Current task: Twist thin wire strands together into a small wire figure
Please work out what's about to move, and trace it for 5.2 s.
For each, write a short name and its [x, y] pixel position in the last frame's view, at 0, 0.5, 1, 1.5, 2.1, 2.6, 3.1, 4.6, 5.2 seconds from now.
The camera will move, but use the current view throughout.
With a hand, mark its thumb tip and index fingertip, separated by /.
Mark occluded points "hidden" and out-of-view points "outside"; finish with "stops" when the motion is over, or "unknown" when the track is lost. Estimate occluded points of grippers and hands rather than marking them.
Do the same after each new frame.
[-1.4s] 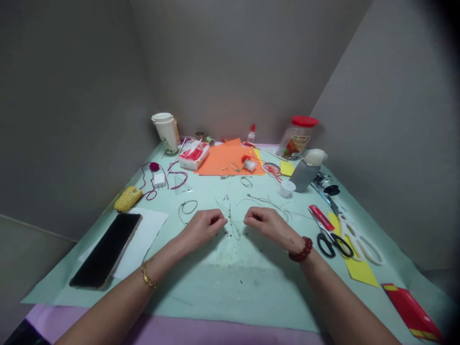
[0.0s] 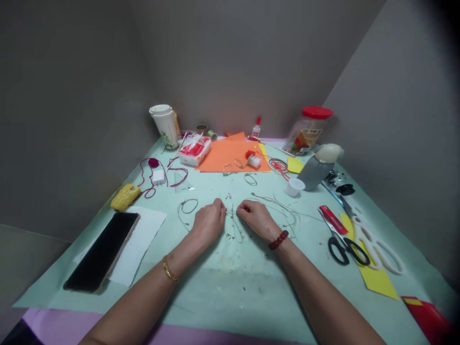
left hand: [224, 209]/[224, 211] [222, 203]/[225, 207] [224, 212]/[220, 218] [226, 199]/[227, 206] [231, 216]/[234, 213] [232, 210]/[229, 219] stops

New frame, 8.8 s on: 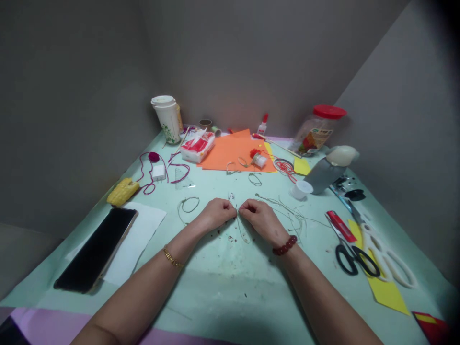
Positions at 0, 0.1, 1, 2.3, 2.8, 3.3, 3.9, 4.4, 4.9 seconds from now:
right hand: [244, 211]/[242, 216] [243, 212]/[242, 216] [243, 209]/[243, 212] [241, 213]/[241, 208] [243, 210]/[243, 207] [243, 210]/[245, 205] [243, 210]/[244, 206] [243, 210]/[243, 207] [248, 216]/[244, 214]

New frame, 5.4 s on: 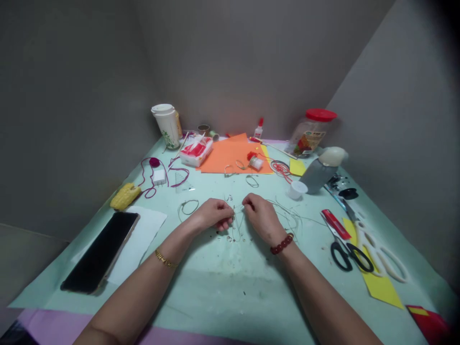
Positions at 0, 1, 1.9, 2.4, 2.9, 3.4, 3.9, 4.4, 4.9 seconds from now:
right hand: [249, 206]/[244, 208] [246, 213]/[243, 208] [240, 216]/[241, 210] [238, 216]/[240, 212] [238, 221]/[240, 222] [245, 212]/[244, 212] [238, 208]/[241, 216] [241, 217]/[241, 216] [241, 216]/[241, 216]

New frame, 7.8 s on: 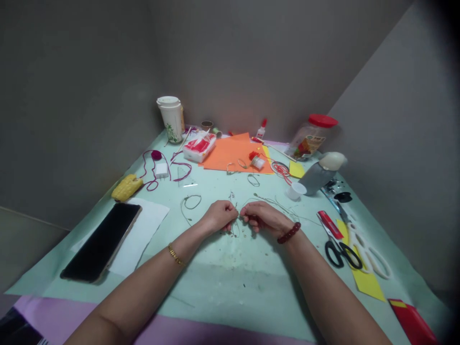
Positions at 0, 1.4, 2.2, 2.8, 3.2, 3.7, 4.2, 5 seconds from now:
left hand: [237, 214]/[235, 217] [239, 212]/[236, 217] [234, 213]/[235, 215] [238, 212]/[235, 217] [235, 212]/[232, 217] [234, 213]/[232, 216] [227, 206]/[227, 210] [235, 211]/[232, 207]
right hand: [244, 213]/[243, 215] [237, 212]/[240, 216] [238, 209]/[238, 212] [234, 211]/[237, 214] [236, 207]/[238, 214] [237, 211]/[239, 214] stops

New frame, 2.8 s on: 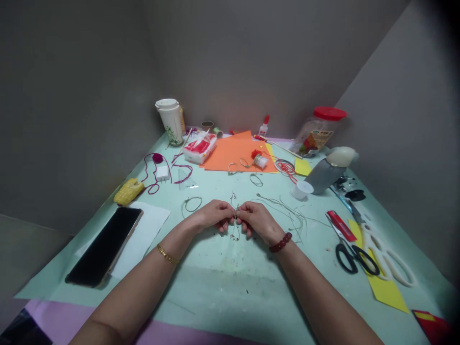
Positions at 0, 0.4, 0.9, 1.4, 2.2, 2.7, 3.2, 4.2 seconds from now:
left hand: [239, 214]/[236, 220] [236, 215]/[233, 220] [236, 215]/[233, 219] [228, 208]/[228, 213] [236, 213]/[234, 208] [239, 213]/[236, 208] [236, 213]/[235, 214] [233, 207]/[229, 210]

